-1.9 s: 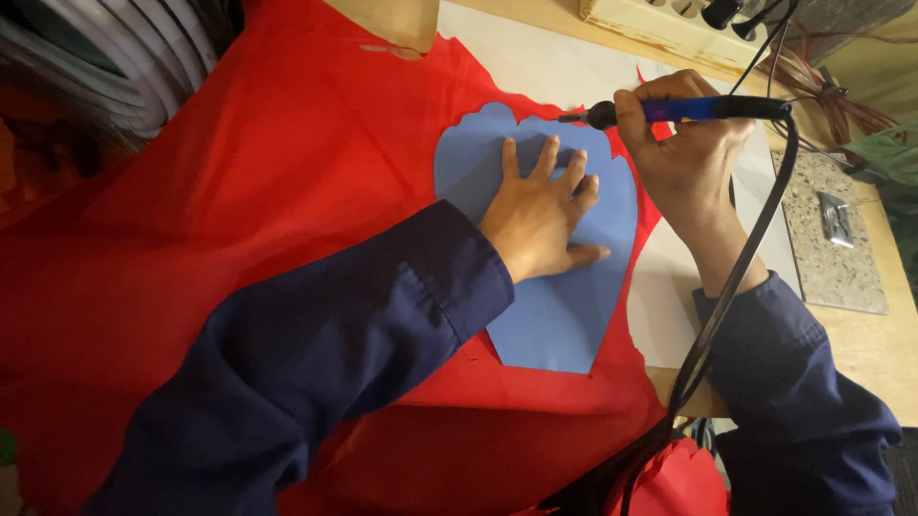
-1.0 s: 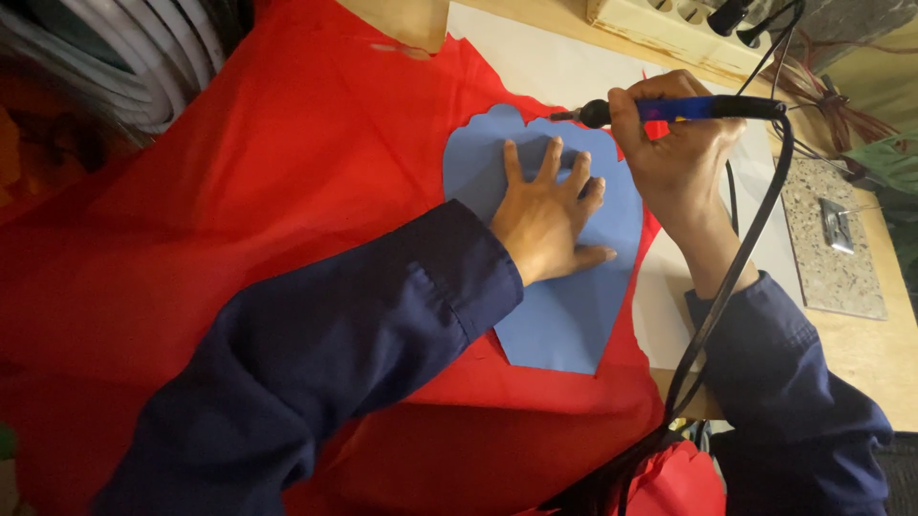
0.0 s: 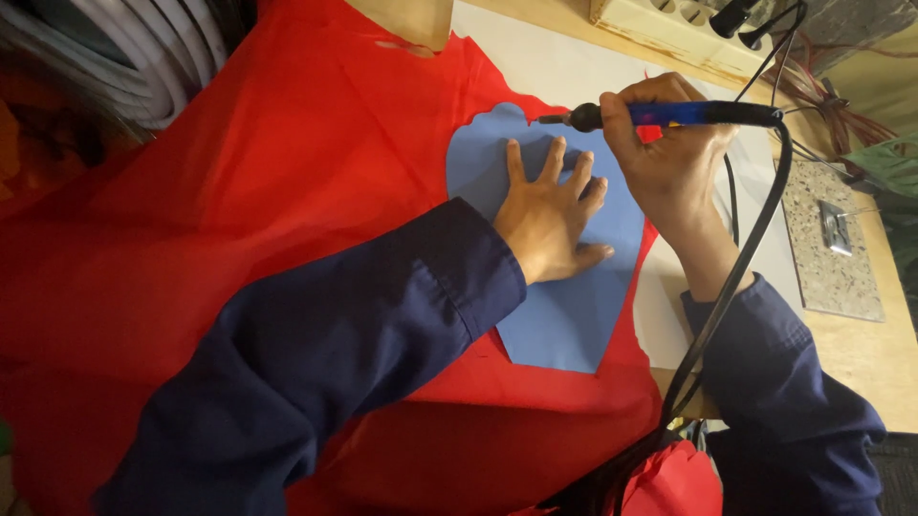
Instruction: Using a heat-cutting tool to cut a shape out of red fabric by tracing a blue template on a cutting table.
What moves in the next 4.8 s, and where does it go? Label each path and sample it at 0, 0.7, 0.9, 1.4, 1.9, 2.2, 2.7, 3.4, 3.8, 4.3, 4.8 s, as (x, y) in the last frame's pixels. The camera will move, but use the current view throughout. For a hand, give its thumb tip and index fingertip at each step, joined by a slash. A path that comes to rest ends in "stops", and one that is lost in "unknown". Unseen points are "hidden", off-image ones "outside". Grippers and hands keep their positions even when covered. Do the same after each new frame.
blue and black soldering iron: (653, 115) (649, 122) (647, 121) (646, 116) (639, 104) (635, 97) (621, 91) (613, 85) (648, 86) (644, 92) (634, 91)
left hand: (612, 250)/(599, 178) (601, 236)/(598, 179) (592, 225)/(589, 177) (598, 234)/(561, 165) stops
right hand: (609, 93)/(622, 107) (606, 100)/(619, 116) (605, 98)/(619, 112) (598, 93)/(616, 113) (597, 84)/(608, 99) (594, 77)/(604, 94) (580, 68)/(590, 89) (571, 63)/(583, 83) (609, 63)/(623, 88) (607, 70)/(618, 91) (595, 70)/(606, 92)

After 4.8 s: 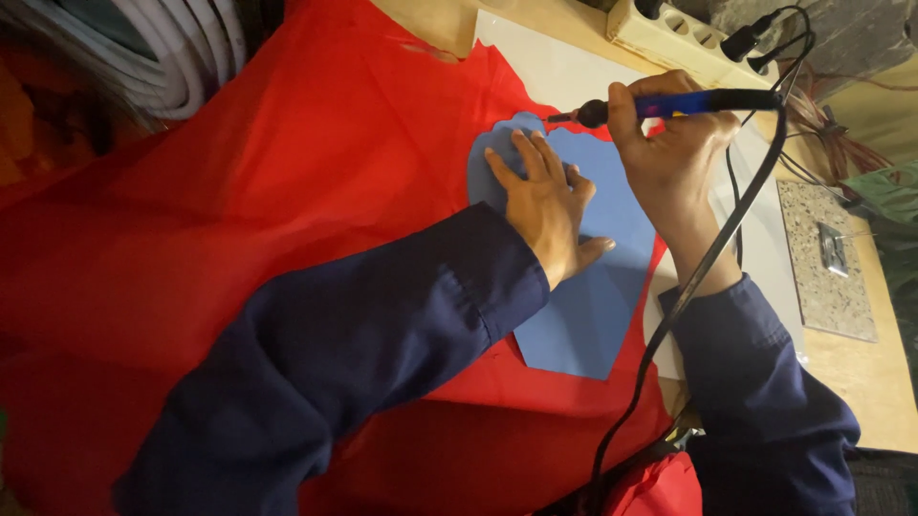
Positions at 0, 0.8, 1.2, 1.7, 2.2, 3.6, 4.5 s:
blue and black soldering iron: (657, 106) (638, 104) (636, 104) (631, 108) (627, 113) (632, 109) (625, 116)
right hand: (620, 85)/(629, 106) (600, 79)/(609, 100) (597, 80)/(606, 99) (592, 82)/(602, 102) (591, 89)/(600, 106) (598, 84)/(604, 104) (585, 92)/(592, 109)

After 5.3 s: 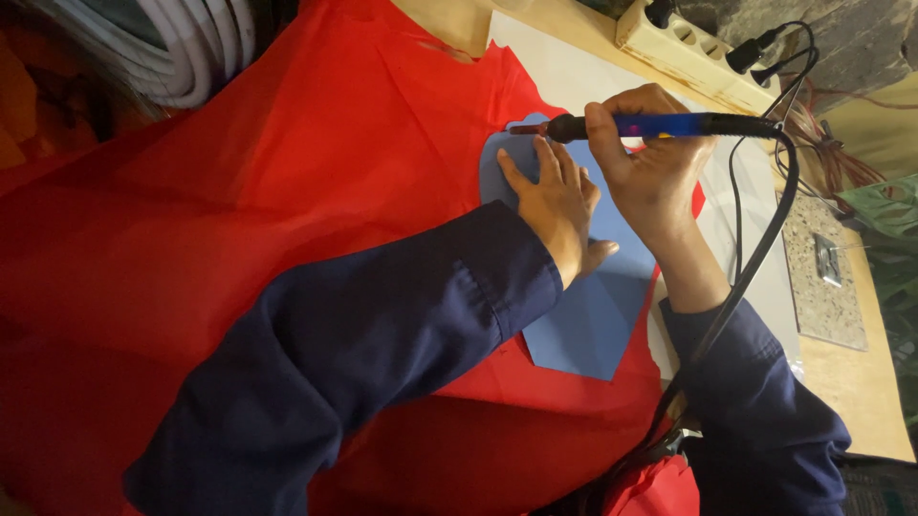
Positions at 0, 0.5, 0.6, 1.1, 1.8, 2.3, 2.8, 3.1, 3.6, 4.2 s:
blue and black soldering iron: (635, 126) (637, 123) (637, 122) (647, 116) (639, 120) (642, 115) (670, 98) (647, 110) (638, 117) (628, 120)
left hand: (614, 242)/(584, 169) (614, 242)/(584, 170) (613, 242)/(583, 170) (614, 242)/(581, 167) (608, 243)/(585, 167) (606, 241)/(579, 169) (552, 237)/(542, 183) (557, 240)/(543, 184) (565, 243)/(552, 196) (562, 251)/(553, 193)
right hand: (595, 102)/(603, 120) (599, 100)/(606, 117) (600, 99)/(606, 116) (610, 89)/(617, 113) (601, 96)/(608, 112) (606, 96)/(609, 113) (638, 71)/(634, 91) (615, 89)/(621, 104) (599, 104)/(608, 115) (587, 103)/(599, 118)

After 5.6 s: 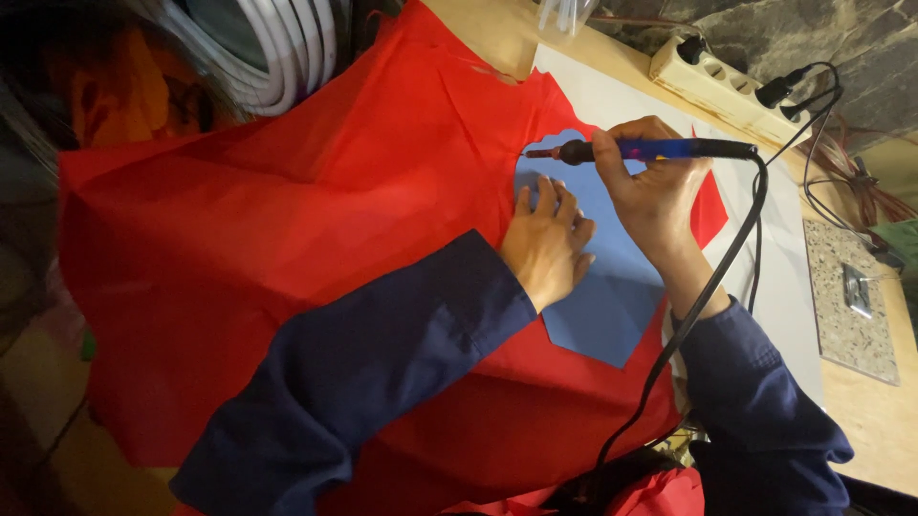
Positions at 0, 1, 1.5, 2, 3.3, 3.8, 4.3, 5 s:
blue and black soldering iron: (637, 149) (604, 168) (605, 183) (604, 184) (595, 199) (601, 211) (598, 213) (580, 185)
left hand: (589, 261)/(579, 219) (556, 265)/(553, 225) (550, 271)/(544, 225) stops
right hand: (589, 131)/(607, 150) (570, 143)/(587, 165) (567, 158)/(581, 176) (572, 160)/(583, 177) (564, 172)/(577, 193) (567, 184)/(580, 204) (563, 185)/(576, 206) (547, 161)/(562, 178)

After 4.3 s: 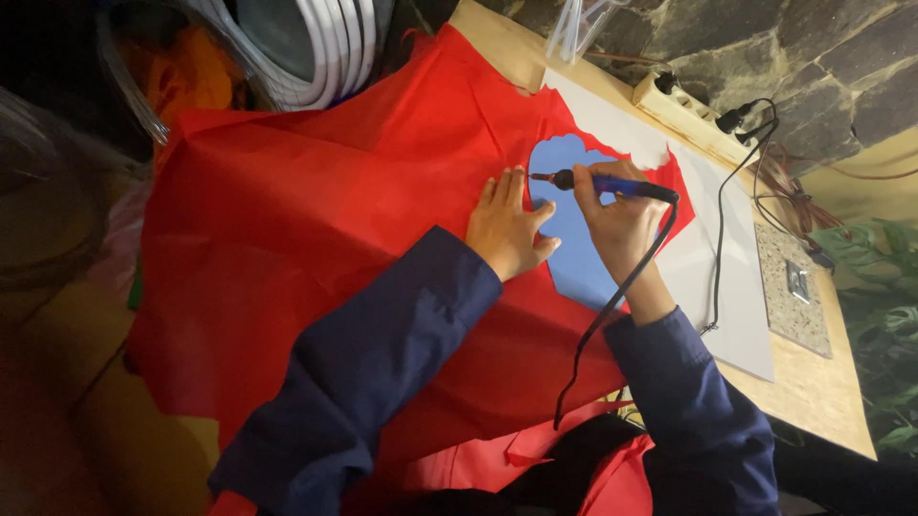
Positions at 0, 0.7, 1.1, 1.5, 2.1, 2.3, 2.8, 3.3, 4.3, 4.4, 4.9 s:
blue and black soldering iron: (602, 183) (588, 163) (595, 174) (600, 182) (605, 201) (607, 205) (612, 219) (616, 224) (602, 212) (604, 217) (614, 233)
left hand: (558, 239)/(552, 206) (557, 238)/(551, 206) (556, 241)/(548, 206) (556, 243)/(526, 178) stops
right hand: (577, 161)/(585, 178) (565, 143)/(575, 157) (573, 152)/(581, 168) (578, 161)/(586, 176) (580, 180)/(587, 197) (583, 185)/(590, 202) (588, 199)/(594, 215) (591, 203)/(597, 218) (578, 191)/(585, 208) (580, 195)/(587, 212) (590, 209)/(595, 226)

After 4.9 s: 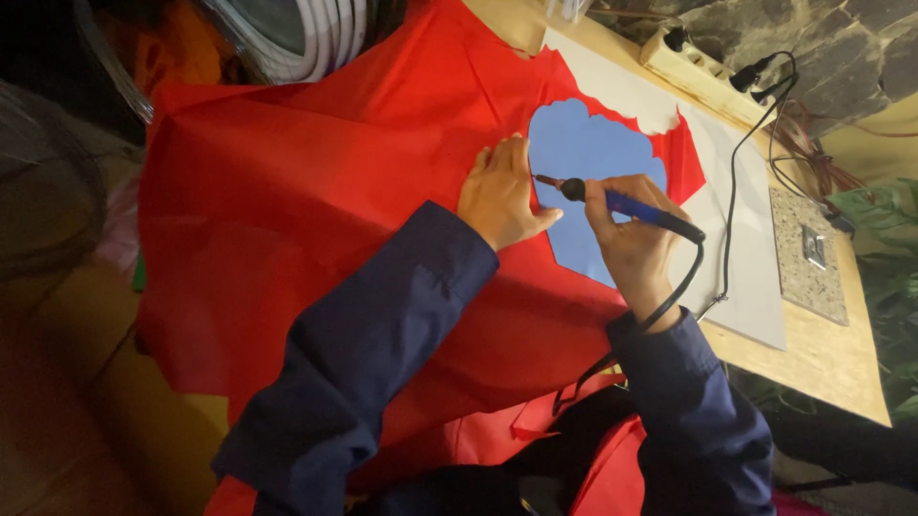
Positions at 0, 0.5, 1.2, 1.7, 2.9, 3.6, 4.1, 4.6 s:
blue and black soldering iron: (617, 202) (626, 213) (613, 203) (624, 213) (620, 221) (624, 239) (631, 257) (633, 266)
left hand: (558, 213)/(526, 144) (556, 211)/(527, 144) (557, 213)/(525, 143) (557, 214)/(543, 144) (561, 239)/(539, 159) (560, 245)/(541, 157) (561, 250)/(542, 163) (541, 206)/(535, 169)
right hand: (591, 177)/(597, 195) (595, 187)/(604, 206) (587, 178)/(592, 195) (594, 187)/(603, 206) (598, 195)/(603, 211) (605, 209)/(606, 227) (610, 226)/(612, 244) (613, 235)/(614, 254)

